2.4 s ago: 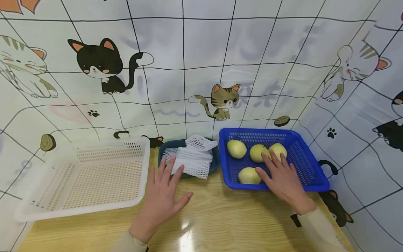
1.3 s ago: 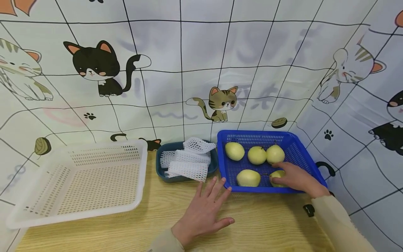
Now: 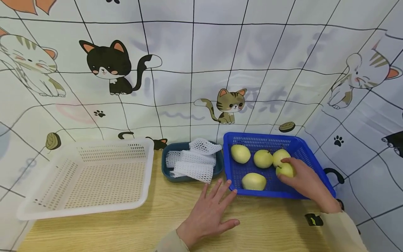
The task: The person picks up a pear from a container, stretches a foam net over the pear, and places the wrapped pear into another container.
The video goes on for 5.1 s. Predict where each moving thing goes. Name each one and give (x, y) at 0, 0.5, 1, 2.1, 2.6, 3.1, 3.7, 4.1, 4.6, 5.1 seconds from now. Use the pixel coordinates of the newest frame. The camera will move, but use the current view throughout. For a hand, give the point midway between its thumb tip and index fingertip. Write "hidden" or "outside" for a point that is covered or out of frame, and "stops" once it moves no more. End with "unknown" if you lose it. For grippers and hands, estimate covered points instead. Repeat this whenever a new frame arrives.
yellow pear: (285, 172) (265, 168) (230, 181) (195, 204) (192, 205) stops
left hand: (240, 206) (227, 200) (191, 187) (194, 205) (191, 205) (189, 205) (180, 195) (177, 194) stops
right hand: (281, 168) (264, 162) (230, 175) (194, 198) (193, 199) (206, 194) (201, 178) (198, 173) (201, 173) (199, 169)

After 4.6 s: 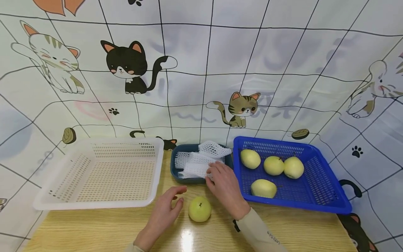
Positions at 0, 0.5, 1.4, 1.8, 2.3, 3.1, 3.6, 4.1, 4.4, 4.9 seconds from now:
white foam net: (201, 169) (203, 165) (205, 181) (209, 190) (216, 209) (207, 203) (205, 191) (202, 197) (202, 200) (201, 206)
left hand: (187, 194) (186, 194) (198, 179) (200, 185) (205, 192) (199, 185) (187, 179) (189, 182) (191, 189) (192, 197)
right hand: (209, 175) (209, 171) (217, 182) (214, 194) (217, 185) (222, 188) (219, 184) (216, 185) (214, 190) (211, 195)

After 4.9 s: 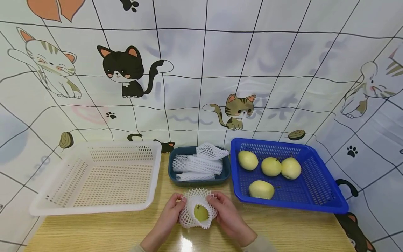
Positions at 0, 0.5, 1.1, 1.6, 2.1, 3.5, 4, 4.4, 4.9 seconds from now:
left hand: (189, 200) (189, 203) (187, 204) (187, 204) (187, 203) (189, 209) (201, 209) (201, 211) (201, 212)
right hand: (208, 197) (209, 198) (210, 200) (212, 201) (210, 201) (215, 201) (205, 209) stops

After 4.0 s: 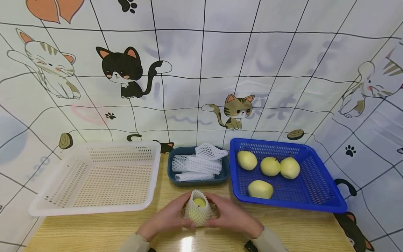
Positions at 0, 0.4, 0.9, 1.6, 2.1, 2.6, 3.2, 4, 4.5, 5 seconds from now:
yellow pear: (198, 210) (198, 210) (199, 211) (198, 202) (194, 195) (191, 190) (195, 190) (200, 193) stops
white foam net: (198, 209) (198, 209) (199, 210) (198, 202) (194, 196) (192, 192) (196, 193) (200, 195) stops
left hand: (200, 209) (200, 211) (200, 212) (200, 203) (194, 194) (193, 191) (197, 191) (202, 193) (201, 192) (198, 191)
right hand: (204, 209) (203, 210) (203, 211) (208, 202) (211, 204) (210, 206) (213, 192) (211, 186) stops

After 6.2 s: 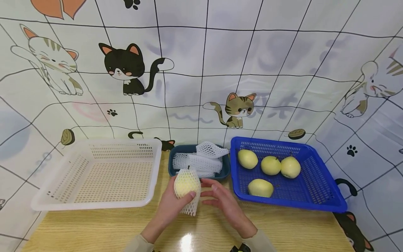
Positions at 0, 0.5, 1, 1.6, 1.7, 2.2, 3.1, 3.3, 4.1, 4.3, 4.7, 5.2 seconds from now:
yellow pear: (187, 186) (162, 170) (137, 155) (128, 152) (129, 153) (137, 161) (141, 167) (139, 166) (134, 167) (135, 166) (143, 165) (140, 166)
white foam net: (188, 190) (163, 174) (138, 159) (127, 157) (128, 158) (135, 167) (140, 169) (138, 168) (133, 169) (134, 169) (142, 168) (138, 169)
left hand: (191, 183) (167, 169) (142, 154) (129, 155) (129, 155) (140, 164) (145, 162) (141, 160) (138, 166) (139, 165) (143, 159) (143, 160)
right hand: (209, 183) (195, 190) (168, 198) (151, 208) (151, 209) (152, 210) (152, 210) (158, 207) (187, 195) (187, 196) (188, 199) (198, 196)

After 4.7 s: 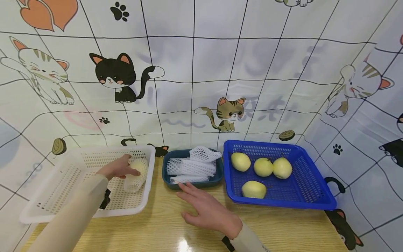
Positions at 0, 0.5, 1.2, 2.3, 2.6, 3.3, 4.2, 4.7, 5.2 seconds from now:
yellow pear: (137, 172) (133, 173) (128, 174) stops
white foam net: (135, 174) (132, 176) (127, 176) stops
yellow pear: (254, 190) (254, 190) (254, 190) (254, 190) (253, 189) (252, 189) (257, 179) (239, 185) (213, 200)
left hand: (136, 166) (137, 166) (135, 161) (210, 187) (227, 210) (234, 215) (228, 209) (197, 193) (183, 188)
right hand: (182, 204) (192, 200) (226, 183) (253, 183) (253, 186) (254, 189) (258, 179) (240, 184) (213, 201)

